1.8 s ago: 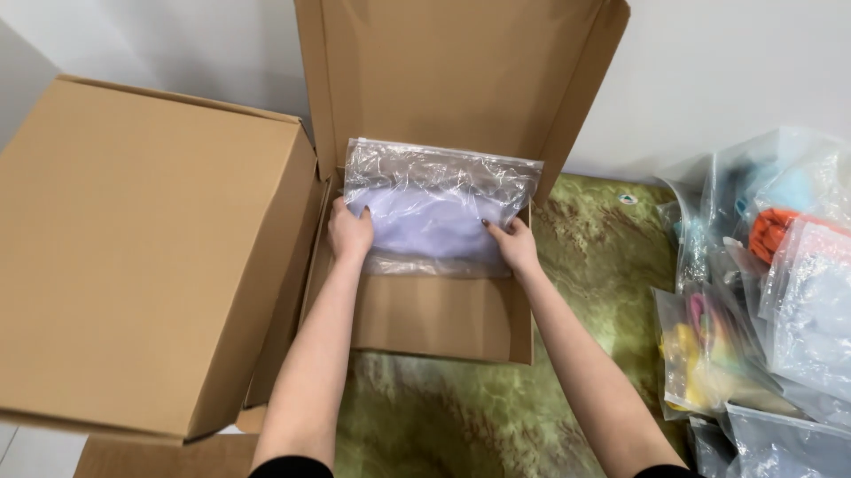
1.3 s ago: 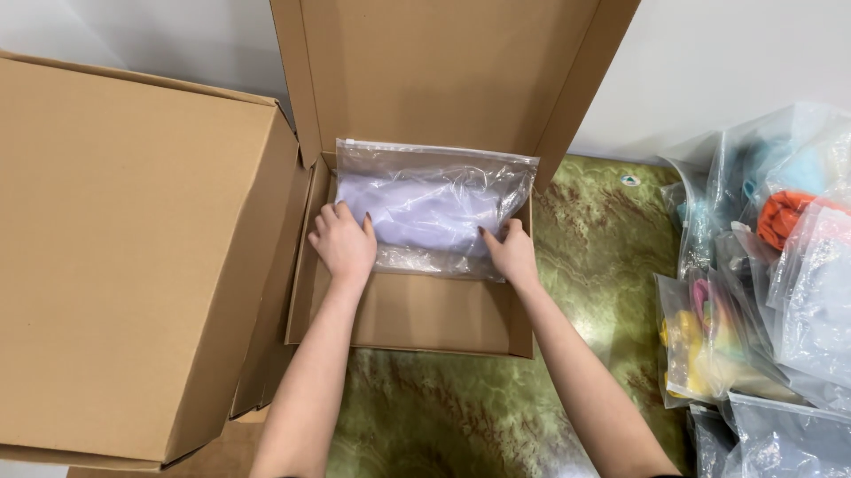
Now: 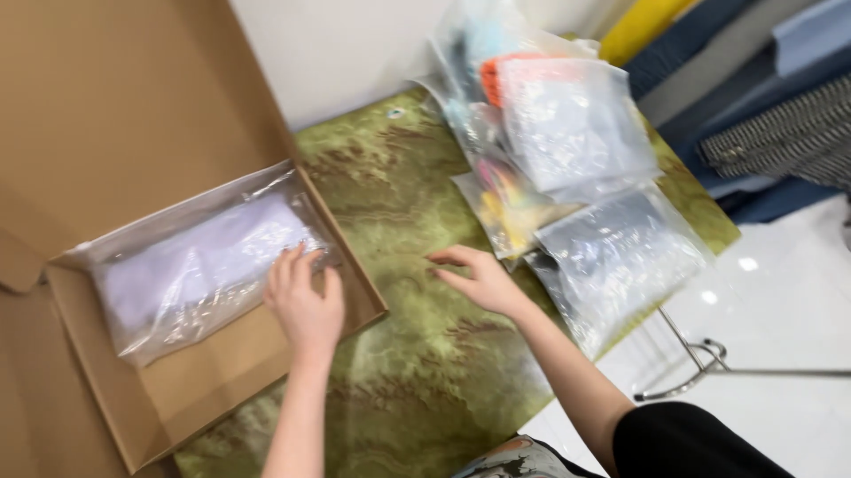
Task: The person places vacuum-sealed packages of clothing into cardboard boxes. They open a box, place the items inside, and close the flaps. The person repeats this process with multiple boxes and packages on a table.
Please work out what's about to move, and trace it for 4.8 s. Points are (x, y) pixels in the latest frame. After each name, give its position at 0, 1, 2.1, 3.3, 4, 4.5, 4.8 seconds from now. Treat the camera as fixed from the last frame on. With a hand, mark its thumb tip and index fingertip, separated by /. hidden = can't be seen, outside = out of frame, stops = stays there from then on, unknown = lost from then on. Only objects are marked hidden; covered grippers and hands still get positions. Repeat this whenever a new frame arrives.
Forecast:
light gray garment in clear bag: (574, 126) (577, 134) (602, 187) (598, 227) (412, 311) (238, 323) (213, 334)
left hand: (329, 271)/(321, 257) (566, 179)/(556, 197) (595, 245)/(592, 256) (577, 232)/(552, 234) (337, 351)/(319, 341) (158, 349)/(119, 351) (188, 352)/(125, 336)
right hand: (436, 273)/(427, 259) (676, 160)/(658, 174) (688, 194)/(680, 193) (650, 201)/(647, 199) (474, 268)/(480, 250) (303, 290)/(312, 259) (286, 314)/(280, 262)

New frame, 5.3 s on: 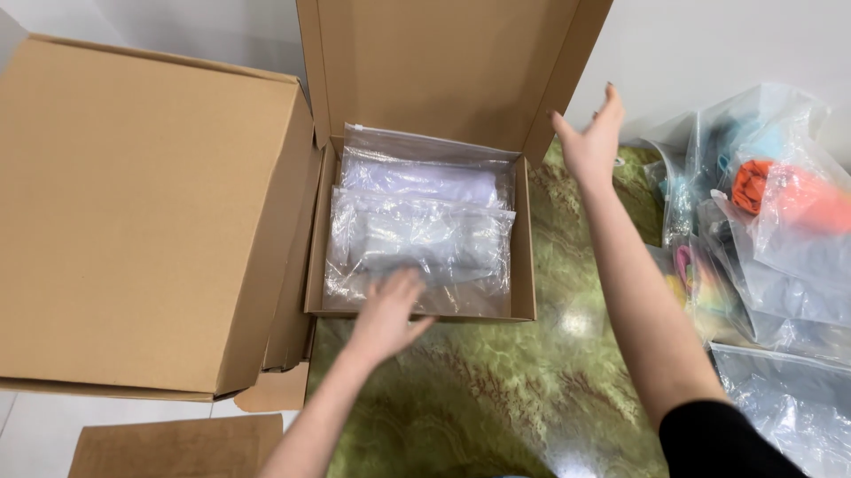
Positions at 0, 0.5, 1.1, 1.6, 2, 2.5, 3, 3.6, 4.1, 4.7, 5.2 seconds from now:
brown cardboard mailer box: (423, 226) (433, 232) (473, 248) (480, 250) (482, 243) (480, 238) (480, 251) (479, 278) (475, 280) stops
left hand: (435, 316)/(432, 280) (452, 332)/(458, 330) (349, 270)/(357, 257) (361, 173)/(361, 181) (352, 151)/(361, 191) (350, 121)/(352, 152) (363, 219)/(359, 214) (336, 352)/(334, 334) (400, 318)/(353, 302) (393, 335)/(355, 329) (381, 328)/(362, 322)
right hand: (554, 110)/(610, 86) (592, 117)/(588, 130) (640, 202)/(638, 209) (649, 202)/(644, 204) (638, 178)/(636, 191) (632, 159)/(633, 162) (623, 220)/(618, 228) (634, 317)/(628, 301) (559, 319)/(578, 298) (550, 322)/(563, 316) (559, 316)/(565, 308)

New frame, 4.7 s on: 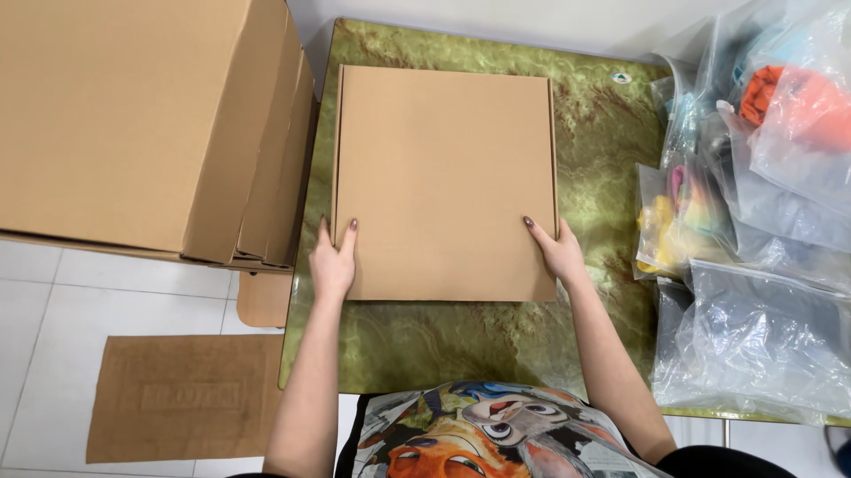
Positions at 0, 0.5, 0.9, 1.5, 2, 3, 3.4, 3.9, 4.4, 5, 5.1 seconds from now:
brown cardboard mailer box: (445, 183) (447, 182) (456, 163) (490, 162) (497, 119) (494, 119) (482, 99) (483, 88) (484, 98) (480, 188) (471, 189)
left hand: (358, 221)/(327, 221) (352, 221)/(337, 220) (322, 179)/(323, 154) (280, 148)/(292, 115) (278, 118)/(273, 77) (293, 129)/(267, 68) (286, 148)/(280, 76) (303, 98)/(319, 92) (311, 110)/(247, 62) (314, 232)/(256, 181) (320, 246)/(258, 190)
right hand: (520, 222)/(537, 221) (530, 217)/(540, 214) (632, 179)/(601, 162) (677, 145)/(634, 138) (677, 112)/(661, 136) (666, 126)/(665, 100) (690, 84)/(657, 82) (635, 82)/(632, 76) (631, 99)/(645, 90) (622, 227)/(709, 187) (609, 244)/(687, 200)

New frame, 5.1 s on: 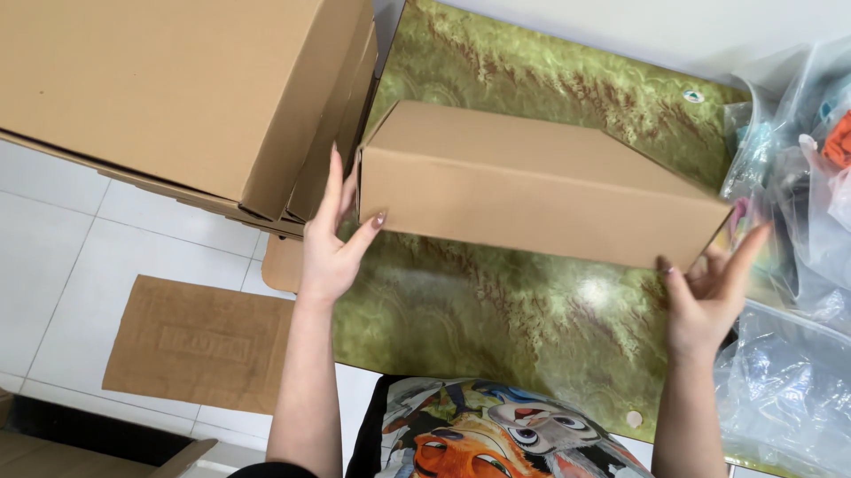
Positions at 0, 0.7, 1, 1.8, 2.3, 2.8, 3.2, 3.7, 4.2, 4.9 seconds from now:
brown cardboard mailer box: (535, 183) (503, 158) (506, 150) (501, 79) (495, 41) (495, 42) (496, 41) (494, 46) (486, 67) (486, 67)
left hand: (381, 216)/(331, 150) (412, 214)/(377, 191) (443, 205)/(423, 173) (435, 124)/(421, 93) (426, 82)/(415, 49) (424, 81)/(415, 48) (424, 82)/(415, 48) (429, 88)/(414, 57) (438, 168)/(426, 132) (242, 225)/(217, 188)
right hand: (667, 263)/(766, 229) (574, 257)/(611, 229) (553, 235)/(596, 207) (528, 182)/(582, 130) (519, 144)/(572, 92) (517, 142)/(572, 89) (517, 142)/(572, 90) (524, 144)/(572, 97) (490, 194)/(533, 162) (418, 274)/(451, 216)

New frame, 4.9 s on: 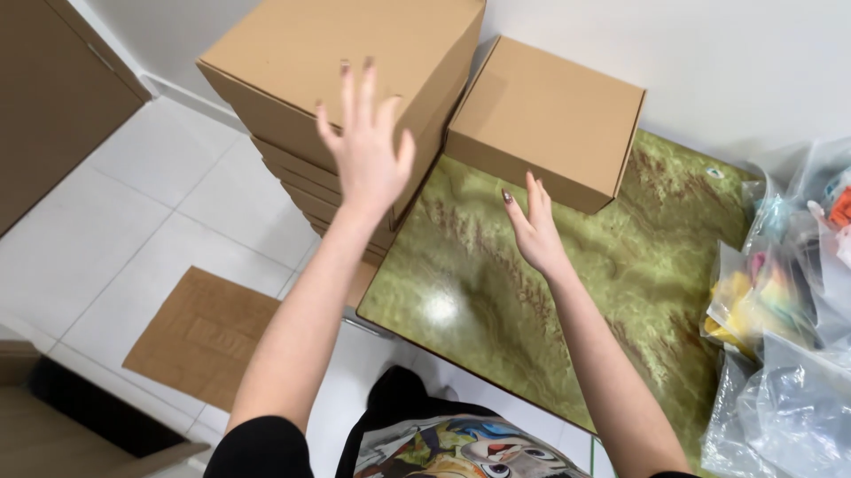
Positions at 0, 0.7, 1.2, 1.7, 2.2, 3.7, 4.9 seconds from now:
brown cardboard mailer box: (346, 60) (346, 48) (347, 43) (436, 70) (594, 321) (550, 254) (555, 246)
left hand: (406, 129)/(401, 102) (230, 16)/(224, 27) outside/(250, 4) (290, 14)/outside (532, 275)/(526, 242) (475, 243)/(457, 220) (459, 258)/(445, 260)
right hand: (507, 196)/(529, 173) (368, 58)/(417, 81) (363, 50)/(412, 65) (492, 159)/(530, 146) (649, 439)/(688, 428) (612, 311)/(631, 324) (627, 307)/(631, 313)

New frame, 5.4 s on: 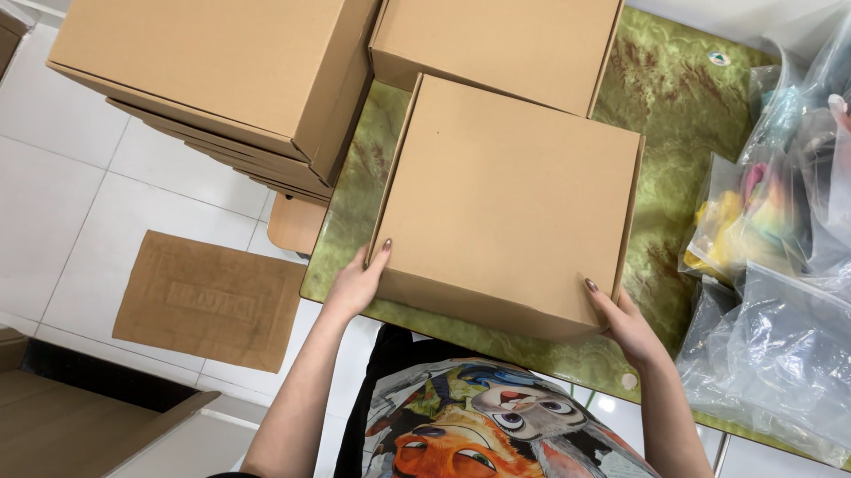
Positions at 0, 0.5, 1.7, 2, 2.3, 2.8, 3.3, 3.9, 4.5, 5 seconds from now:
brown cardboard mailer box: (508, 202) (505, 209) (501, 209) (500, 201) (503, 199) (485, 191) stops
dark gray garment in clear bag: (795, 345) (795, 345) (795, 345) (795, 345) (795, 345) (795, 345) (795, 345) (813, 361) (829, 375) outside
left hand: (391, 241)/(375, 246) (382, 258)/(359, 311) (424, 88)/(381, 28) (413, 186)/(381, 142) (412, 200)/(386, 157) (449, 189)/(432, 142) (709, 323)/(702, 321) (763, 348)/(719, 338) (764, 349)/(754, 342) (782, 380)/(783, 372)
right hand: (583, 281)/(595, 273) (572, 288)/(607, 275) outside outside (669, 59)/(747, 27) (694, 275)/(704, 251) outside outside outside outside

